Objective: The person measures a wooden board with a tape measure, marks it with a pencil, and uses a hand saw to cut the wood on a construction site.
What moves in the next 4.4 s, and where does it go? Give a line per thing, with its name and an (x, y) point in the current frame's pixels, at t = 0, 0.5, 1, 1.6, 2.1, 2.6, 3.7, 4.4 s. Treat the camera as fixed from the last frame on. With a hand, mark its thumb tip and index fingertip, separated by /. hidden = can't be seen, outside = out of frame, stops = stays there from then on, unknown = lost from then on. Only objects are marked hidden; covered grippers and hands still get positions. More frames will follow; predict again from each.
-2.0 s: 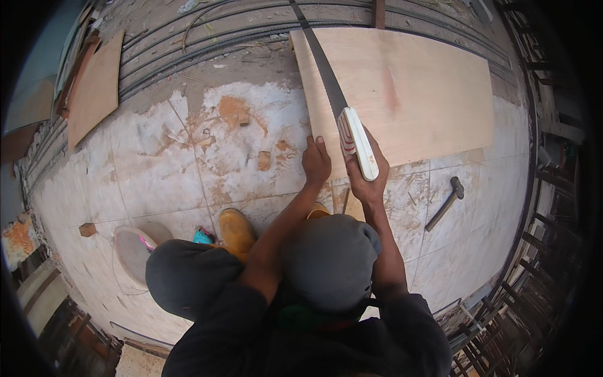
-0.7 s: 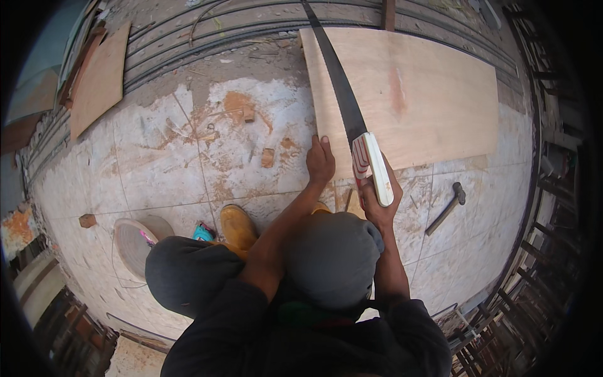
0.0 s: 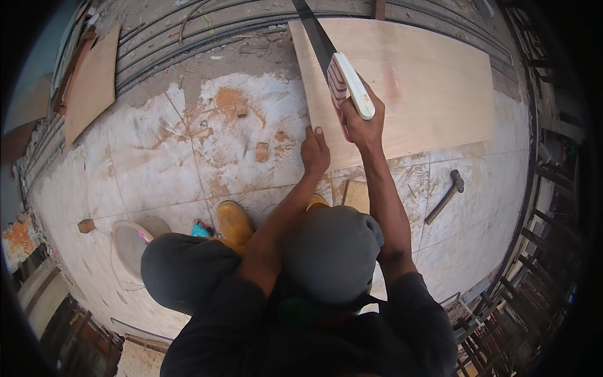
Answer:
hand saw with white handle: (332, 62) (325, 51) (328, 49) (342, 90) (342, 94) (342, 96) (334, 70) (334, 69)
right hand: (348, 110)/(353, 82) (343, 98)/(347, 71) (342, 102)/(346, 73) (357, 140)/(361, 110) (357, 139)/(362, 109) (359, 143)/(362, 113) (347, 111)/(350, 87) (346, 109)/(348, 86)

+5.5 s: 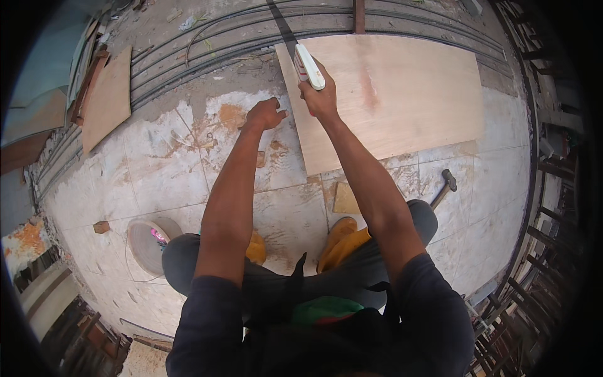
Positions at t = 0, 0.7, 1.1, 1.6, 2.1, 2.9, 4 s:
hand saw with white handle: (294, 45) (294, 42) (318, 100) (310, 86) (308, 78) (318, 122) (296, 46)
left hand: (286, 113)/(275, 107) (261, 82)/(261, 84) (283, 85)/(285, 80) (281, 74)/(291, 79) (275, 74)/(285, 79) stops
right hand: (302, 86)/(307, 61) (299, 77)/(307, 56) (332, 141)/(336, 112) (324, 126)/(327, 100) (319, 124)/(324, 97) (331, 170)/(336, 138) (311, 95)/(315, 72)

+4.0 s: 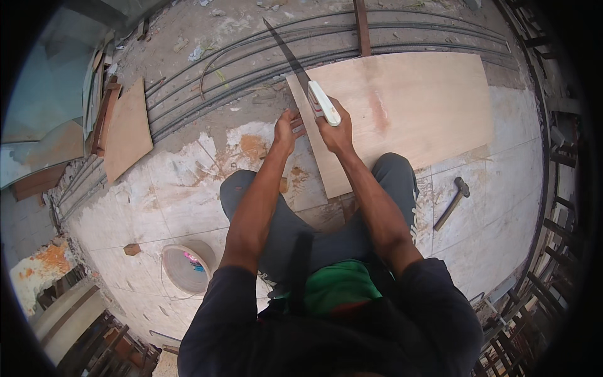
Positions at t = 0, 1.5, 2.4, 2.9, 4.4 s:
hand saw with white handle: (306, 81) (308, 86) (304, 83) (318, 144) (339, 166)
left hand: (287, 107)/(298, 110) (285, 108)/(298, 111) (286, 105)/(300, 108) (279, 105)/(296, 105) (305, 114)/(309, 120)
right hand: (326, 129)/(327, 106) (324, 131)/(328, 108) (321, 127)/(324, 104) (323, 193)/(332, 164) (353, 202)/(357, 176)

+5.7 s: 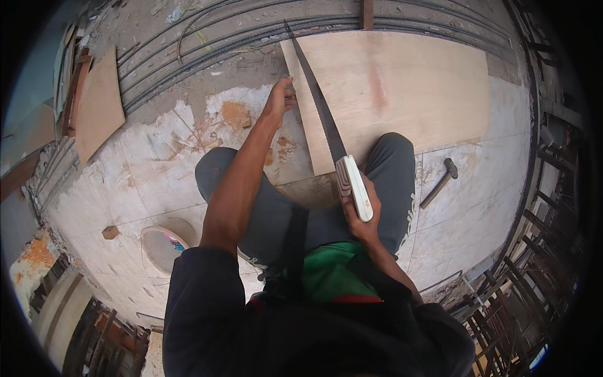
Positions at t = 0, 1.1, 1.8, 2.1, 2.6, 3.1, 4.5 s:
hand saw with white handle: (334, 139) (320, 92) (326, 113) (312, 80) (301, 46) (307, 63) (342, 97)
left hand: (286, 78)/(294, 88) (284, 82)/(297, 92) (290, 77)/(300, 84) (289, 78)/(298, 83) (280, 78)/(293, 84) (288, 100)/(312, 98) (306, 105)/(295, 110)
right hand: (344, 180)/(350, 152) (334, 140)/(339, 112) (342, 154)/(345, 127) (328, 137)/(331, 112) (317, 93)/(321, 70) (323, 117)/(326, 92) (350, 150)/(361, 121)

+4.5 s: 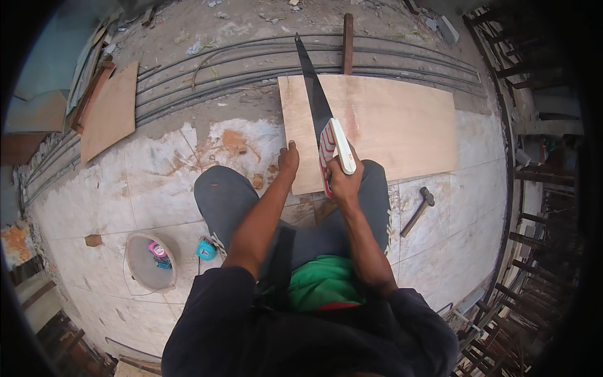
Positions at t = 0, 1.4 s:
left hand: (295, 140)/(285, 147) (298, 149)/(298, 150)

